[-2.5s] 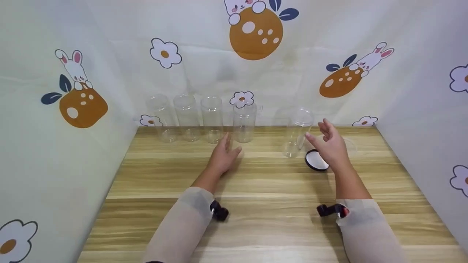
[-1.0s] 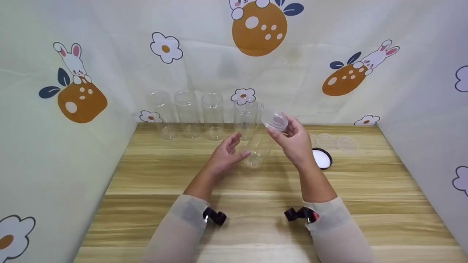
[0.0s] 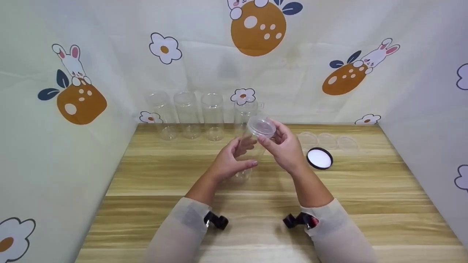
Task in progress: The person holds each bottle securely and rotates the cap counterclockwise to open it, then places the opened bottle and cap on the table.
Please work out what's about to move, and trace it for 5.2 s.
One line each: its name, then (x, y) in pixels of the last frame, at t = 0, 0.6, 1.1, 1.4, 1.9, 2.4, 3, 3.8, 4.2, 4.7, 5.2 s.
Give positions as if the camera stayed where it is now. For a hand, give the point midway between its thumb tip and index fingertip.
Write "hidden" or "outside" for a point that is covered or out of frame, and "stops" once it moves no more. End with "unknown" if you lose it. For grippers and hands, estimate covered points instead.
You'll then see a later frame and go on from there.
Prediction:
clear plastic screw cap: (261, 126) (265, 131) stops

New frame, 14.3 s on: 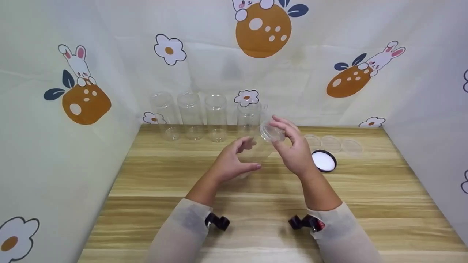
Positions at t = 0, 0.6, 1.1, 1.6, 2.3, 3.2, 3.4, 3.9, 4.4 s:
clear plastic bottle: (256, 153) (256, 153) (256, 152) (257, 153) (257, 154) (269, 139) (275, 134) (280, 129) (279, 122)
clear plastic screw cap: (273, 131) (273, 131) (273, 130) (274, 133) (283, 128) (325, 135) (338, 141) (354, 153) (348, 158)
left hand: (255, 153) (255, 153) (255, 153) (256, 154) (255, 154) (267, 143) (272, 139) (275, 134) (273, 133)
right hand: (267, 132) (266, 132) (267, 132) (265, 133) (276, 127) (318, 136) (330, 141) (348, 152) (347, 159)

